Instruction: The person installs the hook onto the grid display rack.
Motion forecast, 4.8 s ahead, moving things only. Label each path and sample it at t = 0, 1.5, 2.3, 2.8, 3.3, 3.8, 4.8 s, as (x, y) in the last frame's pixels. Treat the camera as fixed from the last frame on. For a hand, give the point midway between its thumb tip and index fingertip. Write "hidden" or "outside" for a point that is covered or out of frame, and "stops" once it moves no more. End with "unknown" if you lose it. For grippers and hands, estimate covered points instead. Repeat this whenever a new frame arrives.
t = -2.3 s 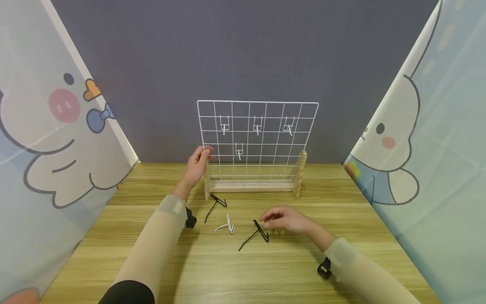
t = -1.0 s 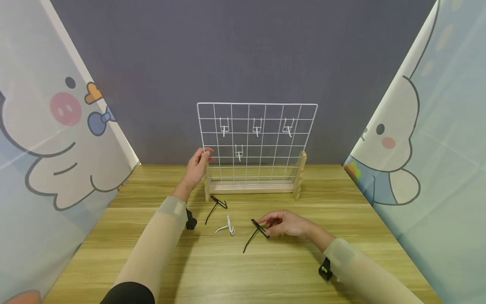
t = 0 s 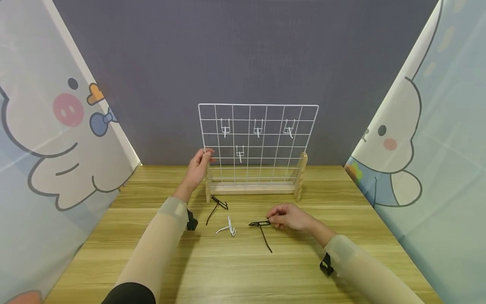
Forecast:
black metal hook: (262, 229) (266, 229) (266, 228) (265, 227) (268, 221) (268, 212) (271, 200)
right hand: (269, 223) (270, 234) (266, 237) (266, 235) (268, 229) (268, 220) (269, 205)

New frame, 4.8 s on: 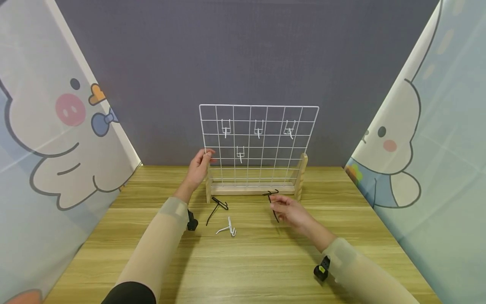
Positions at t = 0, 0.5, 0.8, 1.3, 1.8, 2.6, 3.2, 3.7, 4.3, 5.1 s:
black metal hook: (271, 200) (272, 196) (272, 194) (273, 184) (273, 172) (272, 158) stops
right hand: (269, 205) (270, 200) (270, 198) (272, 187) (271, 175) (271, 160) (269, 157) (269, 158) (268, 159) (272, 168)

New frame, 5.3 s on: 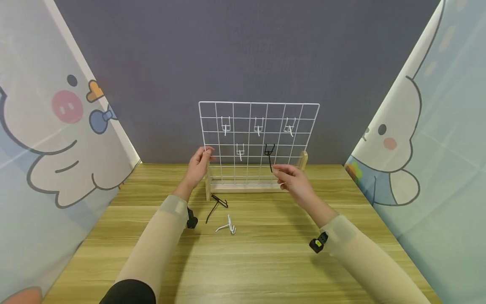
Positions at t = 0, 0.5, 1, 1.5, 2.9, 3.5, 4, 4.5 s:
right hand: (274, 171) (268, 197) (253, 221) (236, 225) (230, 224) (231, 223) (234, 220) (234, 219)

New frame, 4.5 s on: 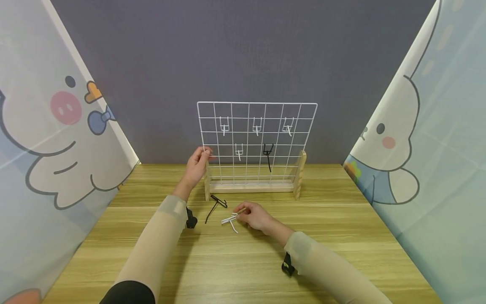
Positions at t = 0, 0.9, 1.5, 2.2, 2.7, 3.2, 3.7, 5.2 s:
white metal hook: (230, 221) (230, 220) (230, 220) (231, 216) (245, 206) (265, 195) (279, 183) (284, 149)
right hand: (233, 219) (230, 231) (232, 230) (232, 227) (247, 217) (266, 203) (281, 189) (285, 153)

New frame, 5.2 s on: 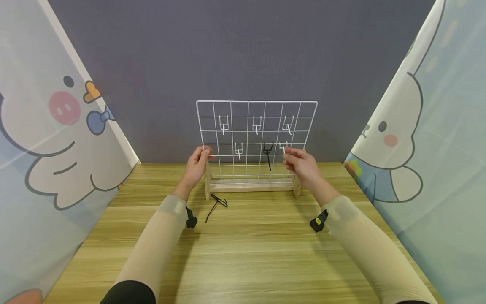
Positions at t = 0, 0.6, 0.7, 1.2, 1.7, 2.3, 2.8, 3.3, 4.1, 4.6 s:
right hand: (285, 152) (285, 152) (285, 153) (286, 153) (287, 154) (290, 160) (287, 181) (273, 201) (243, 204) (226, 202)

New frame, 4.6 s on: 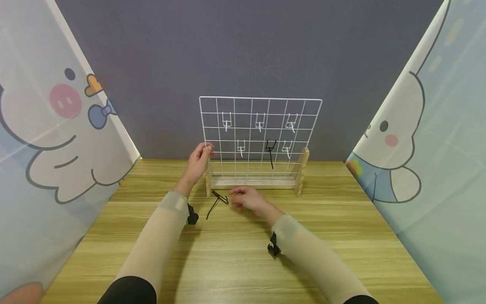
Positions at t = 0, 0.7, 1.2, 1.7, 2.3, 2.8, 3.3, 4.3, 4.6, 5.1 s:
black metal hook: (217, 200) (217, 200) (222, 205) (227, 208) (228, 208) (228, 208) (228, 208) (229, 205) (232, 200) (232, 200)
right hand: (227, 199) (222, 201) (227, 201) (228, 201) (233, 201) (230, 213) (227, 215) (231, 213) (231, 213) (232, 208)

